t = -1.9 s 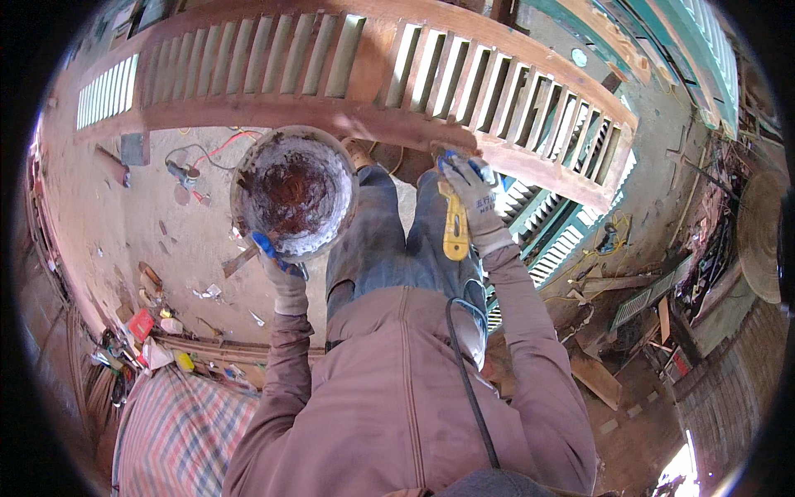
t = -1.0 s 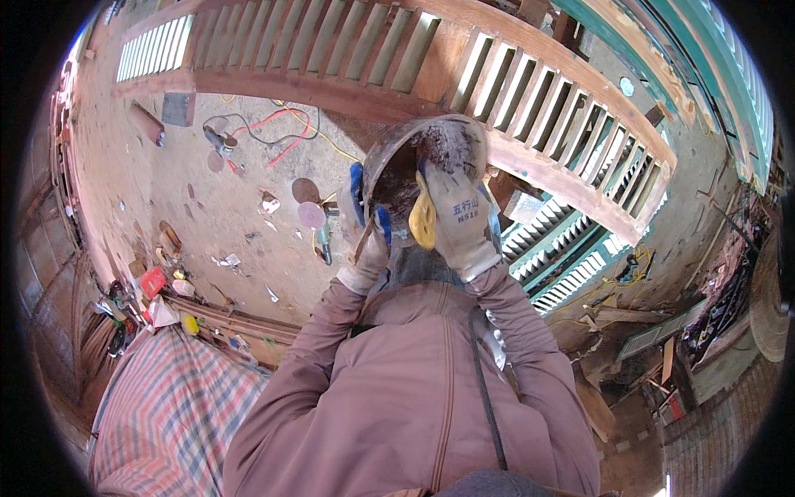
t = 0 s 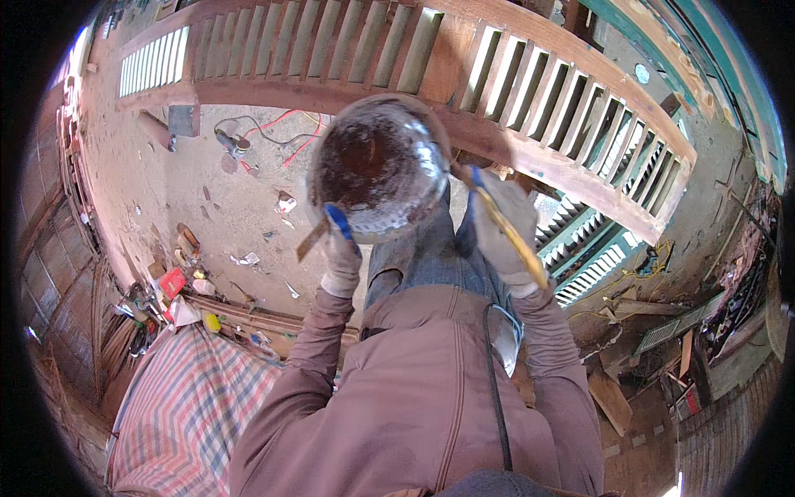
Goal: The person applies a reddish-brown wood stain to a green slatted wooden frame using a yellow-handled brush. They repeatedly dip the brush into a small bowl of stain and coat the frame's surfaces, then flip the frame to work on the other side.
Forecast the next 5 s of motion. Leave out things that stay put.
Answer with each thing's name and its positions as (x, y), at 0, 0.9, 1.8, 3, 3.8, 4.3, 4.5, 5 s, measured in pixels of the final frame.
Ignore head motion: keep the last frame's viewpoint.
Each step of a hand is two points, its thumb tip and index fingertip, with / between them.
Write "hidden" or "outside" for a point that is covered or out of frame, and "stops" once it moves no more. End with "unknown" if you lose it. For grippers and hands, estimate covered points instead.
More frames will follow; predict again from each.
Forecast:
round bowl of reddish-brown filler: (379, 168) (423, 165) (315, 76) (311, 76) (321, 68) (300, 53) (304, 49) (311, 45)
yellow-handled putty knife: (499, 221) (517, 207) (503, 215) (534, 226) (448, 183) (437, 188) (425, 170) (422, 187)
left hand: (338, 222)/(329, 204) (356, 197)/(355, 174) (279, 123)/(287, 104) (282, 124)/(286, 107) (283, 120)/(291, 106) (264, 99)/(277, 84) (266, 93)/(279, 80) (272, 85)/(288, 85)
right hand: (477, 197)/(473, 173) (489, 215)/(487, 202) (504, 190)/(499, 169) (532, 206)/(534, 186) (454, 168)/(448, 143) (440, 168)/(436, 138) (431, 158)/(427, 132) (425, 164)/(420, 139)

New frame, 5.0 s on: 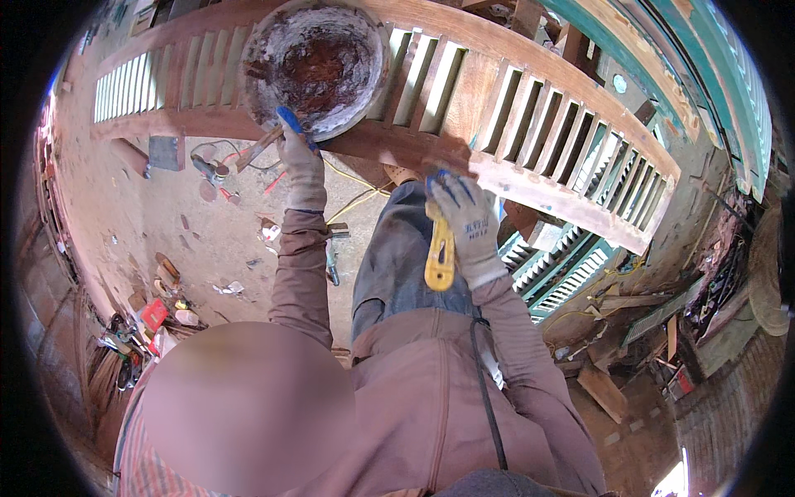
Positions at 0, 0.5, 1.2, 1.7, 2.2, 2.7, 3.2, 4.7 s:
round bowl of reddish-brown filler: (316, 70) (318, 69) (315, 68) (306, 72) (277, 82) (258, 86) (257, 88) (245, 89)
yellow-handled putty knife: (441, 226) (441, 235) (429, 216) (524, 165) (565, 195) (590, 170) (593, 171) (638, 187)
left hand: (274, 113)/(289, 113) (276, 115)/(299, 120) (286, 117)/(291, 113) (278, 120)/(282, 113) (258, 130)/(251, 120) (241, 129)/(241, 119) (243, 130)/(240, 119) (236, 123)/(237, 111)
right hand: (442, 202)/(438, 177) (443, 213)/(441, 183) (430, 200)/(426, 170) (522, 146)/(520, 120) (569, 178)/(572, 155) (593, 150)/(590, 130) (595, 148)/(588, 132) (634, 172)/(637, 158)

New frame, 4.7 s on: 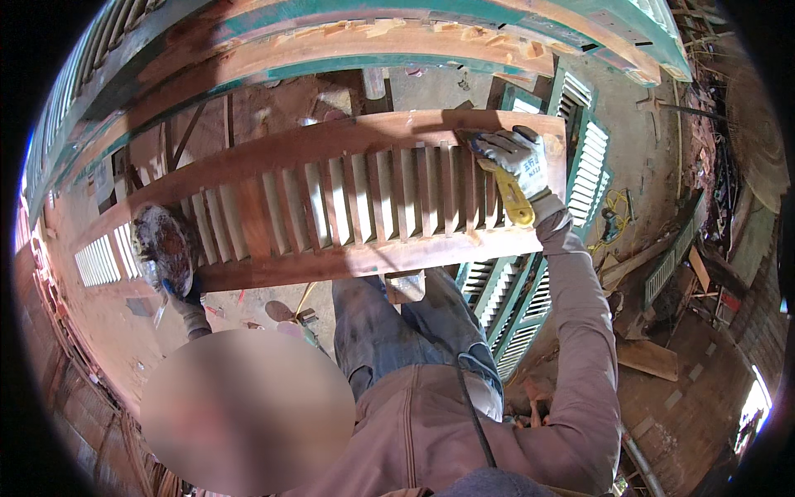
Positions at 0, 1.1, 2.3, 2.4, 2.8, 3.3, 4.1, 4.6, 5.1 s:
round bowl of reddish-brown filler: (164, 251) (165, 248) (175, 235) (176, 235) (183, 229) (193, 214) (192, 209) (186, 214) (200, 284)
yellow-handled putty knife: (501, 178) (497, 188) (407, 212) (381, 211) (331, 186) (339, 179) (297, 154) (299, 240) (318, 294)
left hand: (167, 279)/(168, 267) (168, 281)/(172, 267) (172, 273)/(178, 261) (174, 270)/(182, 257) (175, 266)/(187, 253) (188, 256)/(194, 245) (191, 253)/(187, 244) (183, 252)/(194, 251) (201, 321)/(206, 303)
right hand: (487, 164)/(481, 147) (481, 173)/(471, 160) (394, 193)/(375, 177) (366, 195)/(349, 177) (321, 171)/(303, 157) (322, 175)/(307, 162) (286, 160)/(272, 151) (285, 234)/(273, 225) (309, 276)/(295, 263)

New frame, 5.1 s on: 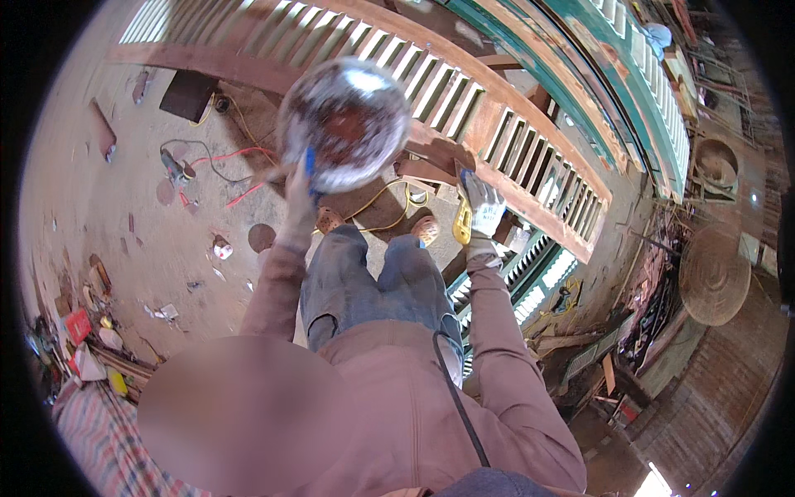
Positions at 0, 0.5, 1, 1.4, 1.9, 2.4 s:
round bowl of reddish-brown filler: (344, 124) (251, 268) (248, 221) (267, 225) (264, 176) (240, 107)
yellow-handled putty knife: (463, 209) (467, 185) (480, 190) (488, 181) (249, 187) (194, 120)
left hand: (304, 159)/(315, 149) (234, 297)/(241, 284) (227, 263)/(231, 246) (232, 263)/(236, 244) (225, 215)/(227, 199) (202, 165)/(191, 136)
right hand: (466, 190)/(466, 174) (472, 175)/(481, 163) (477, 185)/(484, 167) (476, 175)/(481, 161) (256, 191)/(255, 167) (206, 117)/(214, 100)

